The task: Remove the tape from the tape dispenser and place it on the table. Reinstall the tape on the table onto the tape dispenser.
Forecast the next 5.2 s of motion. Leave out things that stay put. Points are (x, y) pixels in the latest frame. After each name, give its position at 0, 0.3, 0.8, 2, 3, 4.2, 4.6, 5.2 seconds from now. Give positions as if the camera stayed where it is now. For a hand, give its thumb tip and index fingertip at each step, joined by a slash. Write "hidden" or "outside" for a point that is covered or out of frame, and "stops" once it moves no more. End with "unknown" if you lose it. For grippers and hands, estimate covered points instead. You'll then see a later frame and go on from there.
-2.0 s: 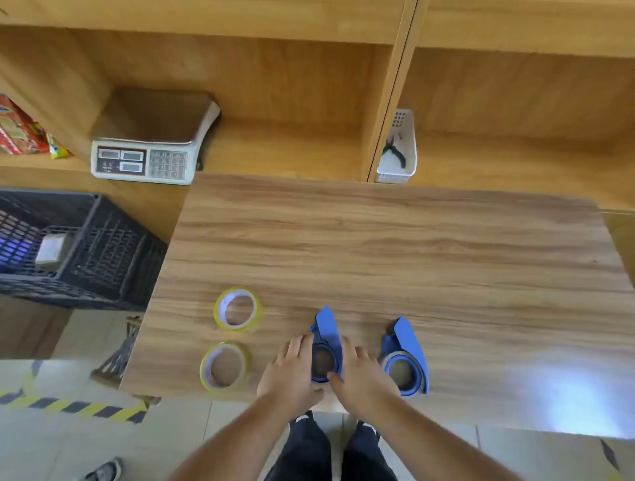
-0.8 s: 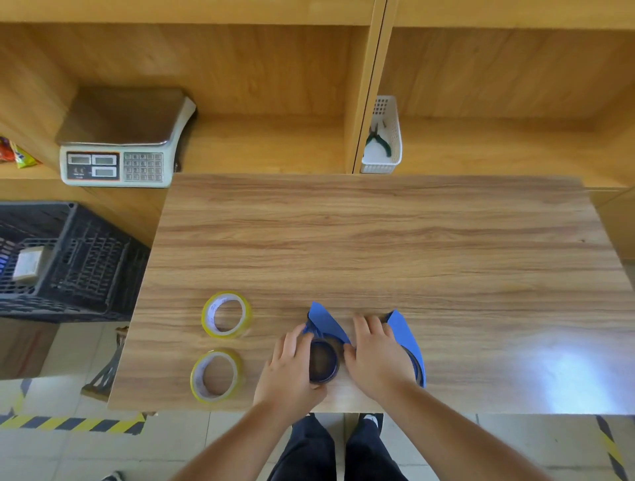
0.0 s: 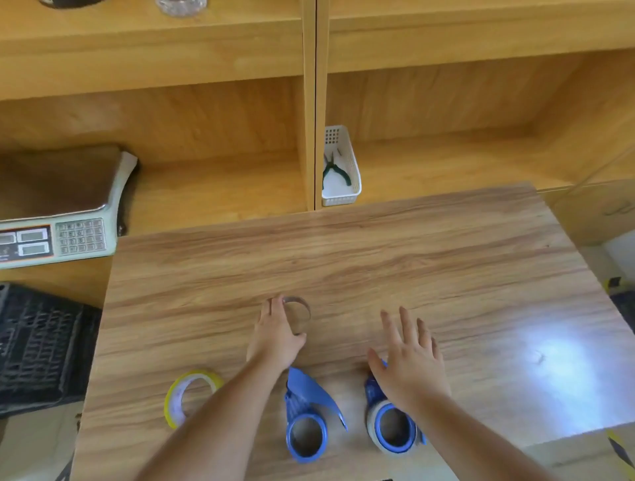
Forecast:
blue tape dispenser: (387, 409) (387, 409) (387, 409) (405, 407) stops
yellow tape roll: (192, 399) (192, 399) (192, 399) (192, 399) (192, 399) (192, 399) (198, 398) (221, 402)
clear whitish tape roll: (390, 427) (390, 427) (390, 427) (402, 431) (378, 311) (373, 299) stops
left hand: (307, 333)/(284, 298) (307, 323)/(280, 294) (368, 382)/(343, 329) (412, 453)/(383, 394) (393, 329)/(363, 282) (307, 361)/(271, 316) (222, 411)/(156, 385) (235, 433)/(198, 377)
right hand: (371, 348)/(386, 309) (380, 347)/(397, 312) (398, 376)/(409, 342) (443, 423)/(434, 395) (435, 327)/(448, 297) (336, 355)/(350, 317) (294, 395)/(309, 346) (303, 400)/(317, 353)

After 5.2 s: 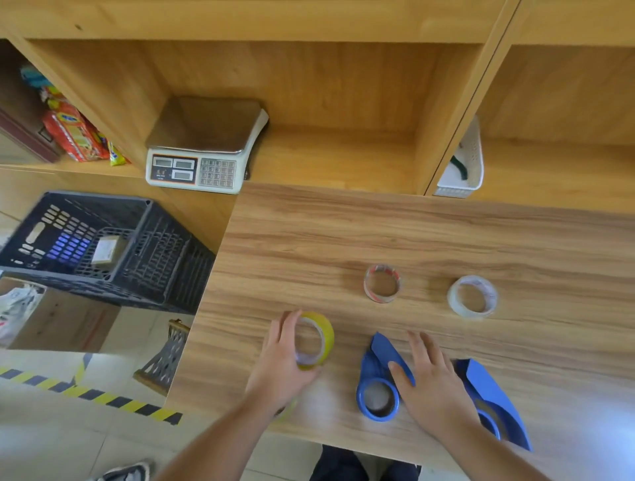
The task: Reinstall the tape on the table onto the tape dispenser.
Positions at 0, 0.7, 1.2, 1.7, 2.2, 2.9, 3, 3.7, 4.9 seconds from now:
yellow tape roll: (311, 339) (379, 405) (384, 400) stops
yellow tape roll: (278, 391) (278, 391) (278, 391) (275, 394) (273, 394) (313, 391) (341, 391) (488, 441) (476, 433)
left hand: (321, 369)/(299, 310) (389, 437)/(372, 366) (396, 423)/(376, 361) (326, 408)/(283, 375) (287, 423)/(250, 367) (325, 423)/(302, 360) (352, 429)/(330, 361) (507, 476)/(470, 396) (424, 425)/(388, 388)
right hand: (393, 361)/(412, 325) (419, 378)/(424, 350) (429, 383)/(432, 358) (389, 376)/(395, 347) (302, 390)/(312, 353) (375, 375)/(384, 340) (407, 377)/(416, 344) (545, 420)/(545, 389) (475, 400)/(476, 366)

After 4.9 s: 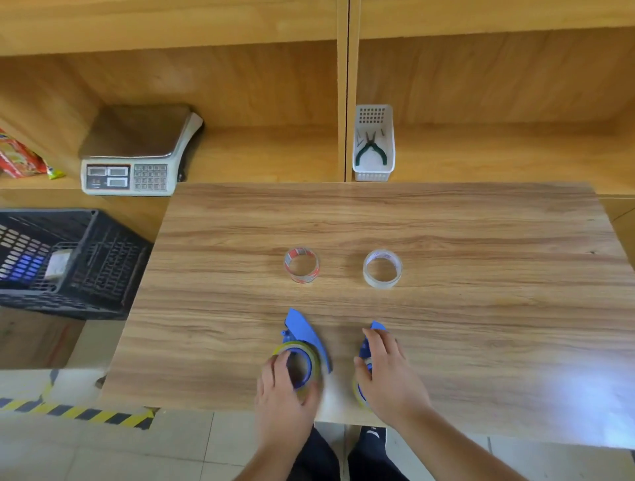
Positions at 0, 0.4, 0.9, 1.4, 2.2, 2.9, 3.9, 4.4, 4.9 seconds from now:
blue tape dispenser: (302, 343) (299, 343) (299, 343) (311, 326) (355, 302) (386, 344) (362, 384) (339, 388) (347, 373)
yellow tape roll: (297, 366) (294, 367) (294, 368) (299, 347) (330, 333) (382, 419) (360, 458) (363, 465) (364, 453)
left hand: (318, 382)/(292, 355) (286, 361)/(268, 347) (282, 364)/(282, 356) (289, 342)/(286, 324) (305, 332)/(295, 304) (351, 398)/(355, 369) (321, 405)/(337, 398) (357, 358)/(351, 350) (326, 321)/(303, 297)
right hand: (359, 355)/(366, 326) (302, 356)/(319, 324) (294, 356)/(313, 339) (303, 348)/(309, 319) (339, 337)/(343, 302) (393, 432)/(358, 401) (364, 440)/(320, 441) (360, 436)/(314, 437) (360, 442)/(309, 409)

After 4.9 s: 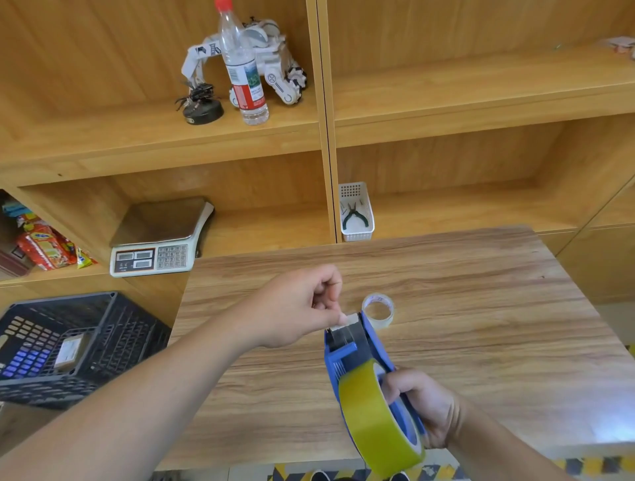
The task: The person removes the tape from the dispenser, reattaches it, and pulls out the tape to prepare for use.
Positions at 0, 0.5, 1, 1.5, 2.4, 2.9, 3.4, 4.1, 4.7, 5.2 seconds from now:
blue tape dispenser: (362, 369) (351, 394) (342, 407) (316, 397) (306, 390) (304, 386) (304, 394) (305, 400) stops
blue tape dispenser: (390, 385) (390, 385) (390, 385) (390, 385) (390, 385) (390, 385) (390, 385) (388, 388) (389, 390) (401, 361)
yellow tape roll: (382, 419) (360, 436) (355, 442) (324, 440) (298, 417) (297, 408) (299, 417) stops
yellow tape roll: (385, 411) (385, 411) (385, 411) (385, 411) (385, 411) (385, 411) (385, 411) (386, 411) (389, 414) (397, 388)
left hand: (344, 319)/(329, 304) (320, 321)/(311, 306) (318, 361)/(338, 358) (319, 358)/(323, 361) (285, 406)/(283, 398) (285, 404)/(284, 397) (286, 406)/(284, 404) (363, 399)/(355, 381) (382, 404)/(380, 405) (385, 368)/(377, 359)
right hand: (377, 403)/(339, 390) (380, 433)/(363, 433) (374, 444)/(344, 438) (341, 443)/(324, 443) (302, 415)/(306, 403) (306, 404)/(311, 381) (308, 408)/(317, 383) (395, 388)/(410, 359) (397, 407)/(402, 387) (410, 384)/(401, 366)

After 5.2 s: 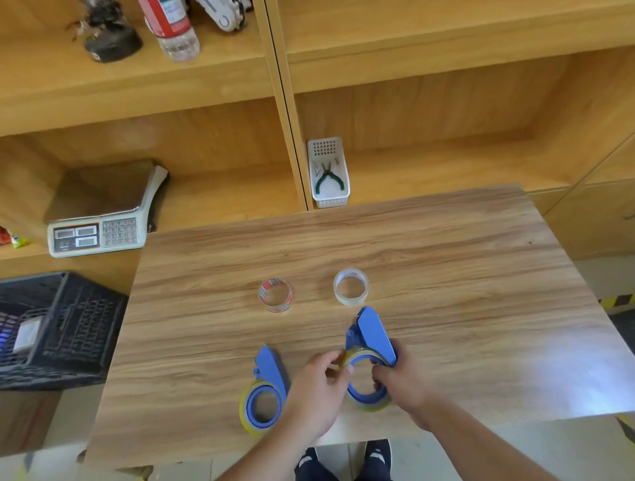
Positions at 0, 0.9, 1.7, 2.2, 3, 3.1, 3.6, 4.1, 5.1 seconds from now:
blue tape dispenser: (370, 349) (369, 324) (349, 385) (359, 367) (348, 397) (348, 398) (347, 398) (360, 379) (345, 382)
yellow tape roll: (365, 378) (382, 372) (380, 424) (388, 426) (384, 456) (381, 455) (377, 452) (357, 414) (343, 407)
left hand: (350, 363)/(343, 349) (361, 359)/(366, 340) (359, 349)/(356, 355) (342, 313)/(341, 323) (316, 348)/(319, 354) (317, 352)/(319, 354) (319, 359)/(321, 359) (311, 353)/(315, 358) (325, 394)/(319, 383)
right hand: (378, 376)/(370, 355) (390, 383)/(351, 366) (363, 431)/(328, 421) (383, 432)/(344, 423) (383, 467)/(343, 456) (380, 469)/(338, 451) (373, 456)/(343, 448) (364, 418)/(351, 396) (352, 396)/(354, 369)

